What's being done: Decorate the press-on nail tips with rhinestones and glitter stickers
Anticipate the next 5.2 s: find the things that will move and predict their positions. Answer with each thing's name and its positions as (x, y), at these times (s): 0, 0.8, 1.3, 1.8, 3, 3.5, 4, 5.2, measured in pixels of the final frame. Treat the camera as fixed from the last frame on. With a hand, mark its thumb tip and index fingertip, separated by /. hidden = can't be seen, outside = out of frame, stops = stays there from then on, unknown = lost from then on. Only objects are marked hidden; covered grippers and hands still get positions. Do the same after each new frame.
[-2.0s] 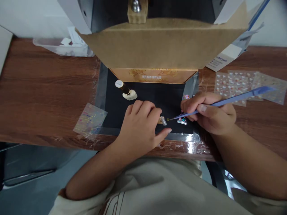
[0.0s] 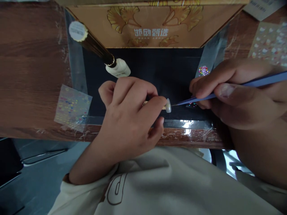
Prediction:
purple tweezers: (238, 87) (240, 83) (254, 80) hidden (258, 93) (237, 96) hidden (127, 125)
left hand: (156, 116)/(161, 107) (155, 117)/(164, 107) (155, 117)/(165, 109) (153, 113)/(166, 108) (144, 109)/(156, 106) (145, 109)/(154, 104) (167, 138)/(183, 134) (165, 113)/(169, 110)
right hand: (219, 87)/(199, 99) (217, 85)/(196, 98) (237, 77)/(208, 90) (232, 88)/(207, 103) (210, 99)/(197, 110) (208, 99)/(193, 109) unknown

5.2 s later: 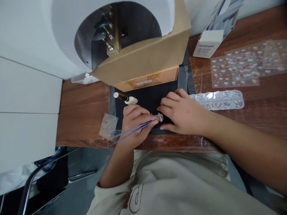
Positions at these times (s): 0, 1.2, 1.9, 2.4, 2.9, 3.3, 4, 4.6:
purple tweezers: (135, 129) (139, 126) (135, 124) (136, 127) (118, 136) (86, 161) (60, 171) (61, 166)
wooden strip with press-on nail tips: (112, 33) (112, 33) (112, 33) (112, 33) (112, 33) (112, 33) (112, 33) (127, 52)
left hand: (157, 121)/(158, 119) (160, 118)/(160, 119) (157, 118)/(158, 119) (157, 119)/(157, 120) (141, 120)/(142, 122) (114, 139)/(116, 141) (81, 156)/(84, 157) (82, 151)/(82, 153)
right hand: (160, 126)/(159, 110) (158, 122)/(163, 117) (159, 122)/(163, 117) (158, 122)/(163, 117) (158, 126)/(159, 113) (163, 128)/(162, 107) (120, 70)/(133, 58) (125, 56)/(135, 55)

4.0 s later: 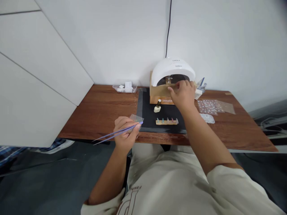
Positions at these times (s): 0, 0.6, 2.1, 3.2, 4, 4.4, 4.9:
purple tweezers: (118, 133) (111, 134) (164, 132) (167, 132) (168, 130) stops
wooden strip with press-on nail tips: (169, 80) (172, 83) (195, 135) stops
left hand: (139, 124)/(140, 126) (132, 125)/(132, 126) (181, 135)/(181, 137) (184, 134)/(184, 135) stops
right hand: (170, 88)/(175, 86) (171, 84)/(173, 85) (204, 139)/(202, 135) (202, 136)/(201, 136) stops

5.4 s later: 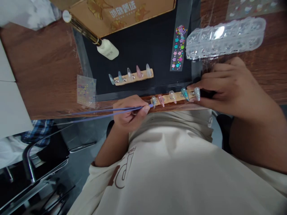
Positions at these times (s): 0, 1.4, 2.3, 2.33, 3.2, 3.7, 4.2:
purple tweezers: (110, 113) (120, 105) (120, 114) (120, 114) (118, 116) (104, 108) hidden
left hand: (148, 106)/(148, 108) (158, 98)/(157, 101) (161, 101)/(160, 104) (161, 102)/(160, 104) (160, 104)/(159, 106) (150, 99)/(151, 101) unknown

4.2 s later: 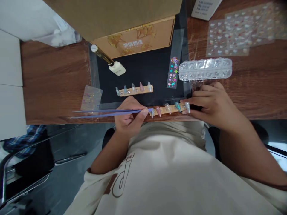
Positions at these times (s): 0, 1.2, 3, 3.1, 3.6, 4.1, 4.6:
purple tweezers: hidden (105, 106) (105, 113) (105, 111) (105, 109) (107, 112) (108, 103)
wooden strip with press-on nail tips: (170, 109) (169, 111) (274, 87) (274, 85) (274, 81) (280, 83) (280, 83)
right hand: (185, 108)/(183, 106) (184, 110)/(180, 105) (271, 100)/(272, 100) (271, 97)/(272, 95) (270, 95)/(271, 97) outside (217, 126)/(222, 131)

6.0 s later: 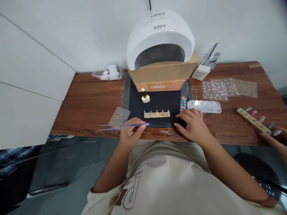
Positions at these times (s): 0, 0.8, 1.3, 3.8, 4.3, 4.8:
purple tweezers: (124, 126) (143, 127) (175, 145) (221, 137) (227, 140) (241, 146)
clear glitter sticker sheet: (119, 118) (119, 118) (119, 118) (124, 122) (126, 124) (168, 122)
left hand: (144, 124)/(145, 125) (147, 148)/(143, 155) (166, 163)/(155, 166) (127, 126)/(121, 121) (126, 126)/(117, 113) (153, 123)/(147, 111)
right hand: (175, 123)/(177, 118) (186, 140)/(193, 146) (178, 164)/(176, 159) (211, 136)/(207, 125) unknown

